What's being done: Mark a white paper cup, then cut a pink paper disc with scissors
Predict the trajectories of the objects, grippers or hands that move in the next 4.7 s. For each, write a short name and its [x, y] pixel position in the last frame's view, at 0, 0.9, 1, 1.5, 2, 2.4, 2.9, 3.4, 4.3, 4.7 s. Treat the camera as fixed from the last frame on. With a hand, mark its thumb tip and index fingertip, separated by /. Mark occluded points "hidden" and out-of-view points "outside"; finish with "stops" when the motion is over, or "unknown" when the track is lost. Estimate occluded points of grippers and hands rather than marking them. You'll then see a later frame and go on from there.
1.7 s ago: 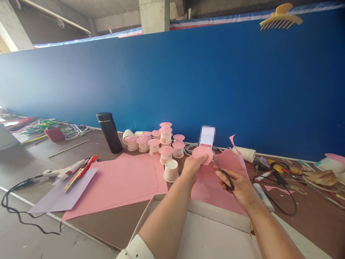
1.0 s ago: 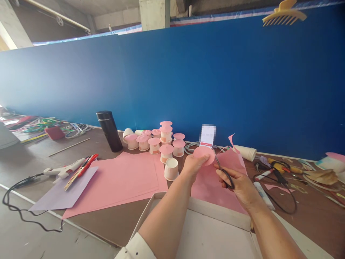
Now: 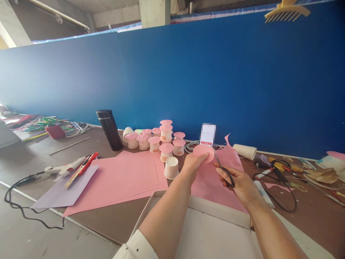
black-handled scissors: [222, 168] [222, 168] [222, 168] [222, 169] [222, 168] [222, 168] [222, 167] [224, 165] [215, 168] [218, 167]
right hand: [218, 169]/[214, 164] [217, 169]/[214, 164] [218, 169]/[214, 164] [218, 169]/[214, 164] [218, 169]/[215, 164] [218, 169]/[215, 164] [218, 168]/[216, 164] [219, 165]/[217, 162] [208, 169]/[210, 165] [211, 168]/[211, 164]

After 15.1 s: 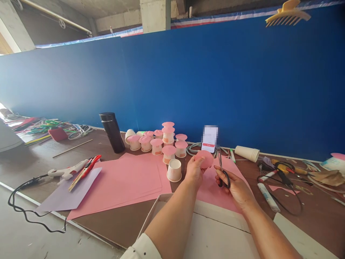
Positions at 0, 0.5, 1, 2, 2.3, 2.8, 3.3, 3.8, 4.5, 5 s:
pink paper disc: [204, 159] [203, 159] [204, 158] [205, 154] [205, 155] [204, 154] [205, 154] [206, 154] [206, 151] [203, 151]
right hand: [218, 171]/[215, 167] [216, 171]/[213, 169] [215, 172]/[212, 175] [215, 172]/[212, 175] [214, 172]/[212, 173] [214, 172]/[211, 173] [215, 171]/[212, 169] [216, 171]/[214, 167] [218, 170]/[215, 165] [216, 171]/[213, 167]

